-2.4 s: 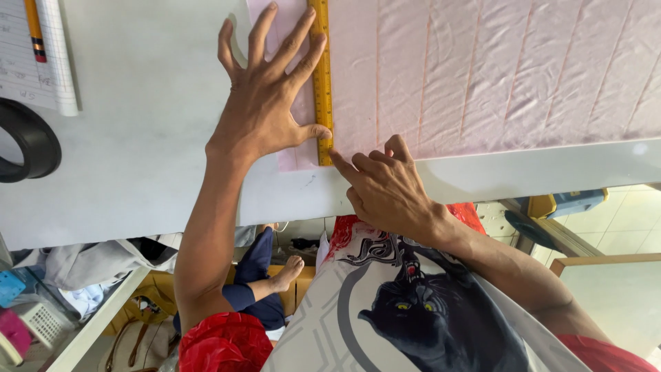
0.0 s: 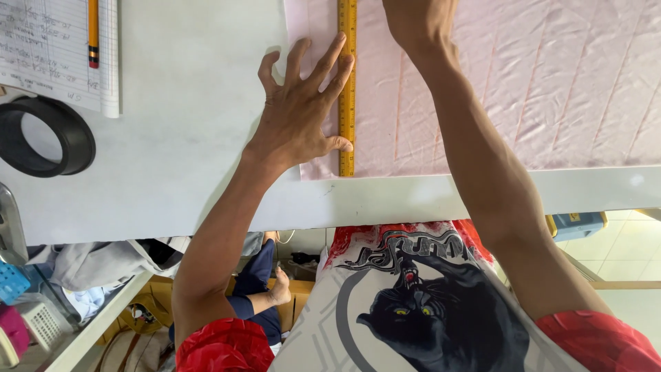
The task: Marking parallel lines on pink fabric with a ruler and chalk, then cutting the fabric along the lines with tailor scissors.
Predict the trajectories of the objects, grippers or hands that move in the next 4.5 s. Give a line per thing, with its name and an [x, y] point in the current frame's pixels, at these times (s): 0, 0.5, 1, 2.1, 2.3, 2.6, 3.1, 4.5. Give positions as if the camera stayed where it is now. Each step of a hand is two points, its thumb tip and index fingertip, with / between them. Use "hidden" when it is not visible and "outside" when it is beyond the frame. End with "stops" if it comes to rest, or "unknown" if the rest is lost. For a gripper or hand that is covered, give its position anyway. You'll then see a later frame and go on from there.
yellow ruler: [347, 83] [343, 90] [223, 59] outside stops
orange-red tailor's chalk: hidden [386, 211] [438, 213] outside outside outside outside outside
left hand: [347, 152]/[351, 57] [349, 150]/[356, 55] [289, 147]/[250, 65] outside outside outside outside outside
right hand: outside/[377, 21] [383, 206]/[379, 193] [435, 206]/[423, 190] outside outside outside outside outside

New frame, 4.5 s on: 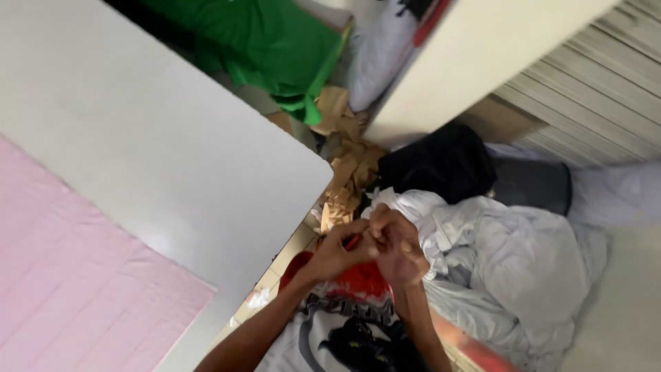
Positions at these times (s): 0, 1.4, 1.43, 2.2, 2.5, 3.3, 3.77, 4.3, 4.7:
orange-red tailor's chalk: [353, 243] hidden hidden hidden [12, 10] outside outside hidden hidden
large black tailor scissors with brass pivot: hidden hidden hidden outside outside outside [21, 1] [154, 109] [243, 184]
left hand: [387, 247]/[385, 236] [171, 66]/[176, 75] [164, 65]/[168, 76] [90, 2]/[104, 26] [45, 39]/[24, 44] outside [216, 29]/[215, 39] [296, 72]/[296, 79] [323, 105]/[322, 111]
right hand: [403, 245]/[376, 231] [242, 29]/[244, 36] [234, 26]/[236, 32] outside outside outside [69, 1]/[60, 24] [179, 100]/[178, 111] [257, 159]/[253, 172]

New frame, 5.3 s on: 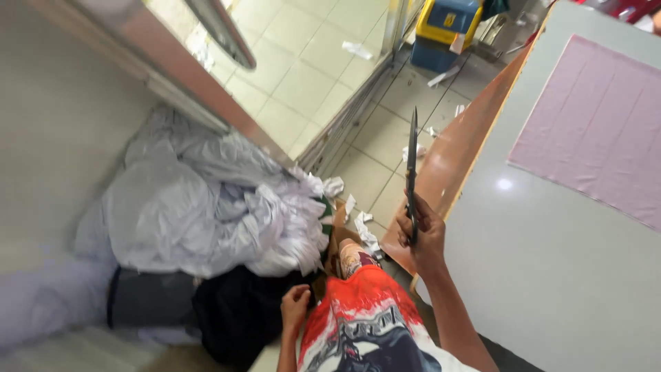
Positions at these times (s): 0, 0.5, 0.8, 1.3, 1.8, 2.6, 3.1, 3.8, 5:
large black tailor scissors with brass pivot: [411, 178] [477, 118] [524, 32] [603, 28] [548, 80] outside outside outside outside
left hand: [308, 295]/[310, 289] [317, 234]/[319, 231] [338, 194]/[339, 195] [392, 107]/[394, 109] [441, 145]/[441, 151] [625, 274]/[619, 280] outside unknown
right hand: [398, 219]/[404, 194] [448, 163]/[472, 136] [485, 89]/[514, 69] [542, 80]/[576, 74] [499, 97]/[520, 113] outside outside outside outside

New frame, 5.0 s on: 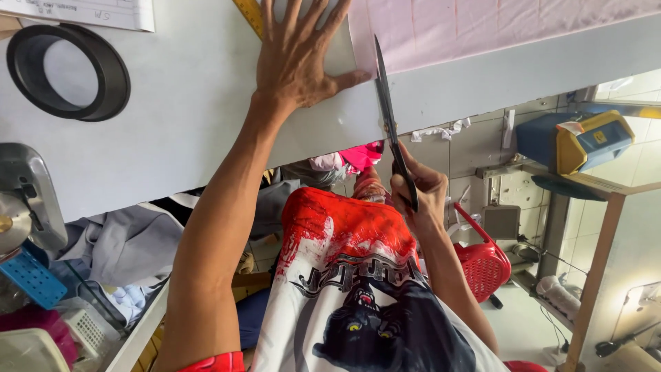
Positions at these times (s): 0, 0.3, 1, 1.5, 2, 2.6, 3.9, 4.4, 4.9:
large black tailor scissors with brass pivot: [390, 126] [385, 113] [380, 91] [377, 71] [372, 48] [373, 15] outside outside outside
left hand: [375, 76]/outside [374, 71]/outside [369, 72]/outside [371, 70]/outside [372, 69]/outside [372, 62]/outside [365, 71]/outside [367, 71]/outside [362, 74]/outside
right hand: [396, 179]/[398, 146] [387, 166]/[394, 132] [385, 146]/[391, 112] [381, 125]/[388, 92] [376, 102]/[382, 69] [374, 74]/[380, 39] [374, 20]/outside outside outside

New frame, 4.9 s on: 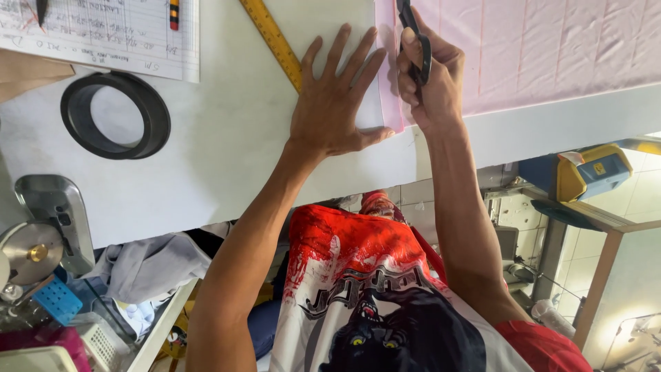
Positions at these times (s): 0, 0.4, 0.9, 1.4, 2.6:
large black tailor scissors with brass pivot: [407, 12] [417, 28] [419, 21] [435, 60] [535, 244]
left hand: [393, 129]/[382, 51] [391, 130]/[382, 50] [392, 132]/[382, 52] [382, 102]/[375, 77] [415, 240]/[411, 238]
right hand: [407, 34]/[402, 12] [408, 6]/[413, 47] [402, 0]/[406, 28] [430, 95]/[434, 58] [527, 260]/[525, 255]

